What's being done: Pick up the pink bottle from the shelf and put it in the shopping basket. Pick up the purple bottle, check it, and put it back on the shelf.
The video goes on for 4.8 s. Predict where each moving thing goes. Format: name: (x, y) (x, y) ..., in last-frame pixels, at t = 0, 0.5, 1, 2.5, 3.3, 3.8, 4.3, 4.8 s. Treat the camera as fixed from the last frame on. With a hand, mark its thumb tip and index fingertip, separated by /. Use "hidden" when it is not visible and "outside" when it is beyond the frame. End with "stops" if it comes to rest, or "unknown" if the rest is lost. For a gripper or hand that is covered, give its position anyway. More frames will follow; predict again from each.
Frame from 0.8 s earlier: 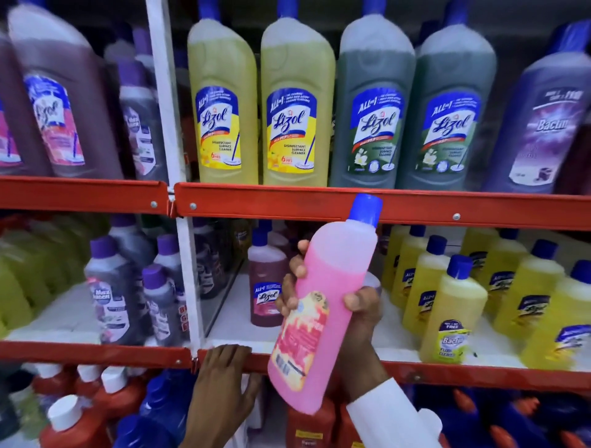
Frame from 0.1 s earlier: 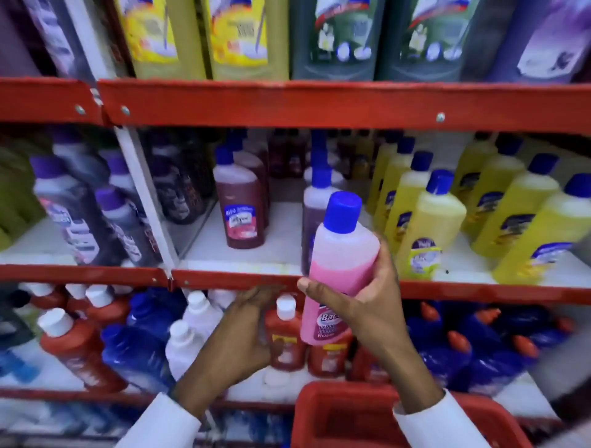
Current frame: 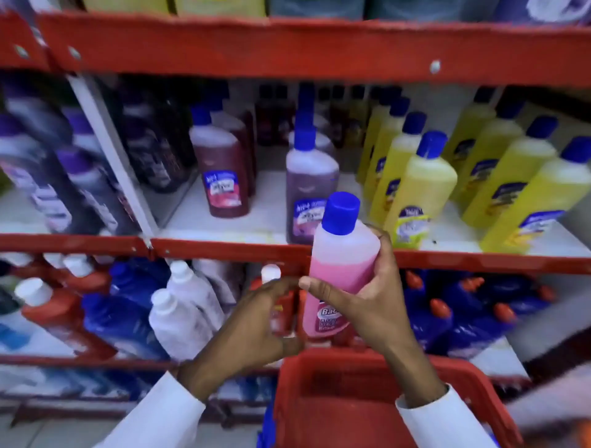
pink bottle with blue cap: (338, 271) (366, 385) (345, 393) hidden hidden hidden hidden hidden
purple Lizol bottle: (310, 189) (310, 189) (310, 189) (346, 179) (337, 173) (309, 190) (308, 197) (308, 197)
left hand: (309, 338)/(313, 287) (359, 424)/(344, 395) (330, 406)/(329, 399) (278, 263)/(267, 248) (281, 269)/(270, 247) (279, 267)/(272, 245) (279, 270)/(271, 237) (369, 270)/(368, 240)
right hand: (302, 284)/(348, 226) (359, 406)/(357, 367) (335, 408)/(335, 388) (338, 188)/(325, 141) (296, 162)/(371, 138) (274, 188)/(330, 164) (304, 190)/(355, 163) (387, 200)/(446, 182)

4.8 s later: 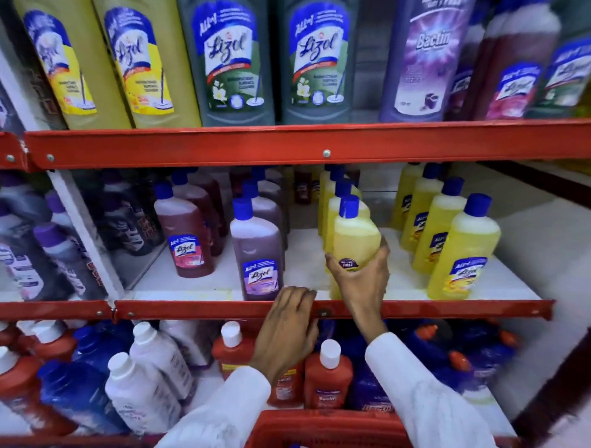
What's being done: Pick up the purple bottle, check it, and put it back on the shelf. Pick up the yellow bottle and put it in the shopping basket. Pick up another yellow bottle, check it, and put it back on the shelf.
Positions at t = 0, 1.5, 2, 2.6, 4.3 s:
yellow Bactin bottle: (356, 249) (383, 305) outside outside hidden
yellow Lizol bottle: (464, 250) (464, 250) (464, 250) (464, 250) (588, 247)
left hand: (315, 322)/(314, 293) (382, 381)/(368, 326) outside outside (392, 312)/(381, 307)
right hand: (325, 255)/(377, 235) (362, 314)/(395, 274) outside/(369, 433) outside (549, 265)/(527, 230)

